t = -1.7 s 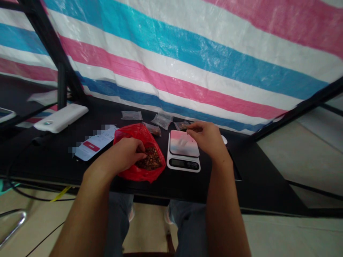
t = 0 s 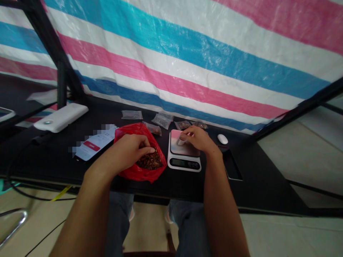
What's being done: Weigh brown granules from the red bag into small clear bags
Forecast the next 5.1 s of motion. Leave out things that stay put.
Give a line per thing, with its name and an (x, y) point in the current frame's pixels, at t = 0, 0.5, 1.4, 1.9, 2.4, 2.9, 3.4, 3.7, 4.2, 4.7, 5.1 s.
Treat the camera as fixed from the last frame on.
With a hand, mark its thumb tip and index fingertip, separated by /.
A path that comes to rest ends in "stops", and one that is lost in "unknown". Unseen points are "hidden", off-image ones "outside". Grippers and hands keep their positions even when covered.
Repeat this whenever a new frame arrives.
left hand: (154, 149)/(149, 152) (154, 143)/(158, 144) (159, 131)/(162, 128) unknown
right hand: (181, 137)/(179, 140) (181, 138)/(178, 141) (183, 131)/(177, 131) (155, 164)/(151, 161) (153, 153)/(148, 154) (176, 140)/(171, 138) (182, 138)/(178, 137) (181, 138)/(178, 136) (183, 129)/(180, 128) (190, 126)/(187, 127) (200, 133)/(195, 131)

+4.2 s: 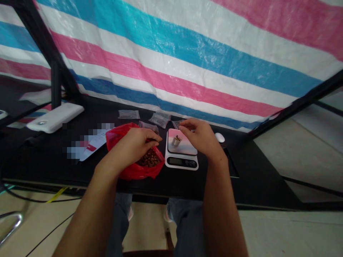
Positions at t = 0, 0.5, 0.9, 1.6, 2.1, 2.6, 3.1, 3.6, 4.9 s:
left hand: (157, 141)/(163, 142) (179, 136)/(186, 137) (181, 135)/(187, 133) (133, 143)/(126, 144) unknown
right hand: (180, 128)/(177, 127) (187, 125)/(183, 126) (196, 131)/(192, 130) (191, 134)/(187, 135) (148, 153)/(143, 151) (148, 154)/(143, 155) (148, 152)/(145, 152) (163, 142)/(159, 141) (186, 129)/(181, 127)

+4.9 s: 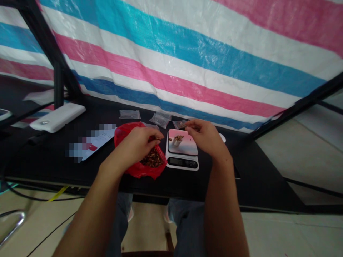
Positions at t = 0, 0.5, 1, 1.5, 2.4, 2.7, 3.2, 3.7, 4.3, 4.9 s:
left hand: (158, 141)/(164, 140) (180, 132)/(185, 133) (181, 136)/(186, 132) (180, 137)/(189, 130) (174, 135)/(184, 124) (170, 138)/(176, 133) (182, 133)/(189, 127) (183, 134)/(189, 128) (159, 148)/(162, 149) (178, 132)/(180, 135)
right hand: (186, 129)/(181, 127) (184, 136)/(181, 137) (184, 135)/(181, 136) (185, 134)/(181, 137) (186, 132)/(181, 134) (177, 137)/(174, 141) (190, 128)/(187, 131) (188, 135)/(188, 144) (188, 133)/(186, 139) (191, 131)/(188, 135)

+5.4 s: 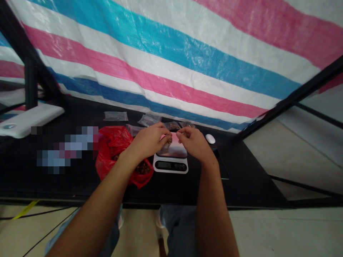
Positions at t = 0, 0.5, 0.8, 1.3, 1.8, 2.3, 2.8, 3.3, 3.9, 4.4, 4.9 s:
small clear measuring cup: (167, 143) (167, 143) (167, 143) (167, 143) (166, 144) (166, 142) (165, 142) (164, 144) (159, 146) (152, 132) (153, 132)
small clear zip bag with granules: (135, 130) (138, 131) (139, 132) (135, 132) (150, 136) (156, 142) (152, 144) (155, 145) (152, 146) (147, 133) (148, 136)
left hand: (169, 135)/(170, 140) (162, 126)/(164, 129) (140, 136)/(136, 123) (144, 130)/(139, 111) (158, 146)/(158, 124) (161, 152)/(164, 134) (159, 151)/(163, 141) (163, 152)/(163, 144) (161, 155)/(163, 142) (158, 141)/(153, 136) (160, 142)/(152, 133)
right hand: (177, 133)/(175, 137) (178, 134)/(175, 137) (178, 133)/(175, 137) (178, 136)/(175, 136) (167, 146)/(168, 141) (165, 144)/(165, 138) (164, 144)/(164, 139) (163, 148)/(160, 141) (157, 145)/(153, 144) (151, 136)/(145, 125) (155, 135)/(155, 126)

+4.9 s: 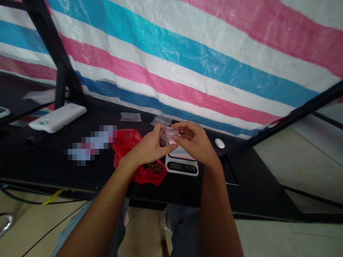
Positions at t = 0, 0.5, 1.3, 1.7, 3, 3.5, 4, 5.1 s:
red plastic bag of brown granules: (137, 158) (137, 158) (137, 158) (137, 158) (137, 158) (147, 155) (149, 155) (150, 153)
small clear measuring cup: (171, 134) (183, 146) hidden hidden (184, 147) stops
small clear zip bag with granules: (165, 137) (169, 138) (170, 141) (170, 140) (207, 130) (203, 135) stops
left hand: (175, 144)/(168, 134) (176, 143)/(173, 136) (175, 129)/(169, 135) (176, 129)/(171, 134) (135, 129)/(118, 123) (146, 125)/(148, 125) (146, 127)/(142, 118) (144, 158)/(152, 154)
right hand: (172, 137)/(172, 128) (185, 148)/(184, 141) (182, 135)/(182, 139) (178, 135)/(180, 138) (217, 124)/(215, 126) (195, 168)/(200, 170) (197, 165)/(201, 168) (154, 156)/(150, 155)

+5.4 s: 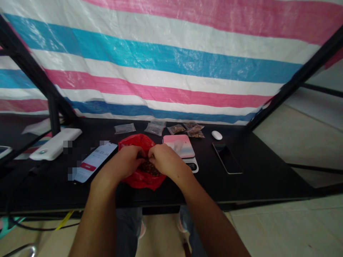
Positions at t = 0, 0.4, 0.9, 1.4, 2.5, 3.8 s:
left hand: (142, 160)/(147, 162) (144, 159)/(147, 162) (145, 161)/(150, 162) (146, 161)/(151, 163) (178, 140)/(181, 142) (171, 136)/(171, 139)
right hand: (153, 158)/(149, 161) (159, 148)/(154, 149) (180, 138)/(176, 139) (177, 139)/(174, 138) (187, 124)/(184, 127) (189, 125)/(186, 128)

